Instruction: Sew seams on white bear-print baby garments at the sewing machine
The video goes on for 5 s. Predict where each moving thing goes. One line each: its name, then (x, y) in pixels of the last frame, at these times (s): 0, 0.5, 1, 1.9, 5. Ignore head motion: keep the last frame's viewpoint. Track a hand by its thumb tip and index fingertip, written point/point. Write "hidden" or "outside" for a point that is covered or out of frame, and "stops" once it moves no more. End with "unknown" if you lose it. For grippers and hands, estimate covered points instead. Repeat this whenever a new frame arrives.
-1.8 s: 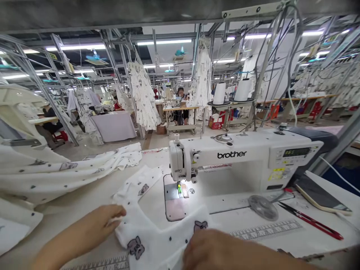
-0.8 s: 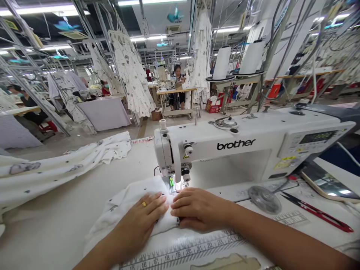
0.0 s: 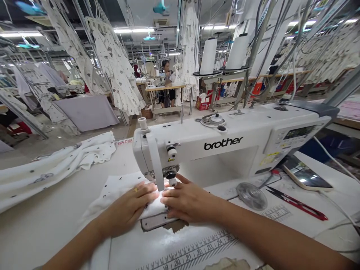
small white bear-print garment piece: (118, 199) (118, 203) (114, 202) (118, 199) (108, 210)
left hand: (144, 203)/(161, 195) (146, 208)/(164, 203) (150, 204)/(161, 197) (146, 206)/(162, 203) (120, 207)/(128, 187)
right hand: (168, 217)/(165, 206) (169, 213)/(164, 205) (166, 208)/(164, 195) (167, 215)/(165, 206) (168, 202)/(164, 200)

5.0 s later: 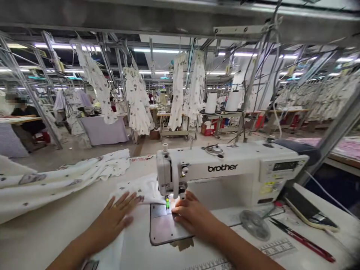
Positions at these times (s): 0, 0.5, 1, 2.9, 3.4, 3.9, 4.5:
small white bear-print garment piece: (124, 218) (111, 268) (171, 268) (132, 248) (108, 226) (93, 245) (111, 238)
left hand: (132, 218)/(140, 200) (95, 228)/(71, 234) outside/(166, 264) unknown
right hand: (176, 217)/(172, 215) (171, 249)/(163, 235) (171, 229)/(165, 218) outside/(156, 258) (152, 264)/(148, 261) outside (175, 231)/(169, 223)

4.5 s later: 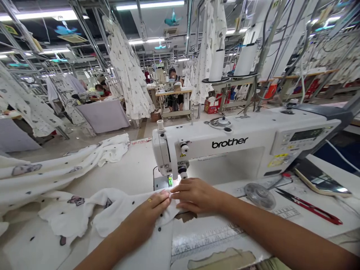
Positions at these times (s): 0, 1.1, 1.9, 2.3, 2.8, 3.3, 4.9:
small white bear-print garment piece: (115, 218) (128, 204) (128, 203) (125, 204) (124, 203) (126, 201) (132, 223)
left hand: (149, 212)/(171, 200) (155, 198)/(173, 189) (162, 189)/(169, 193) (166, 198)/(175, 197) (154, 201)/(174, 195) (157, 195)/(172, 191) unknown
right hand: (178, 209)/(172, 201) (178, 197)/(174, 190) (175, 196)/(178, 189) (176, 214)/(179, 205) (177, 204)/(175, 194) (178, 206)/(174, 192) (172, 243)/(159, 222)

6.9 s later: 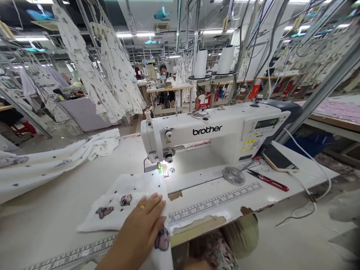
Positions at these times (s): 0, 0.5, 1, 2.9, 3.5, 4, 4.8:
small white bear-print garment piece: (138, 206) (136, 211) (135, 212) (142, 213) (138, 221) stops
left hand: (160, 214)/(166, 199) (162, 225)/(170, 204) (156, 228)/(160, 206) unknown

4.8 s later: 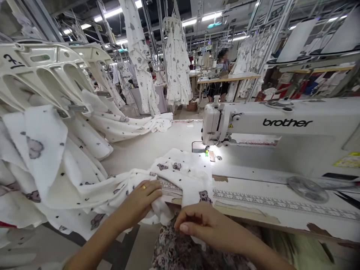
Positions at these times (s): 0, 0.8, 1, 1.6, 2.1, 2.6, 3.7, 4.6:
large white bear-print garment panel: (96, 195) (168, 168) (160, 175) (161, 163) (175, 164) (185, 158) (182, 152) (184, 154)
left hand: (150, 198)/(164, 197) (134, 89)/(121, 90) (160, 119)/(156, 114) (192, 163)/(199, 163) (202, 153)/(197, 152) (207, 150)/(198, 150) (203, 159)/(200, 160) (197, 155)/(198, 155)
right hand: (180, 225)/(176, 232) (223, 156)/(204, 156) (210, 159)/(203, 161) (196, 182)/(193, 172) (216, 176)/(208, 162) (214, 161)/(211, 161) (212, 169)/(209, 167) (212, 165)/(211, 162)

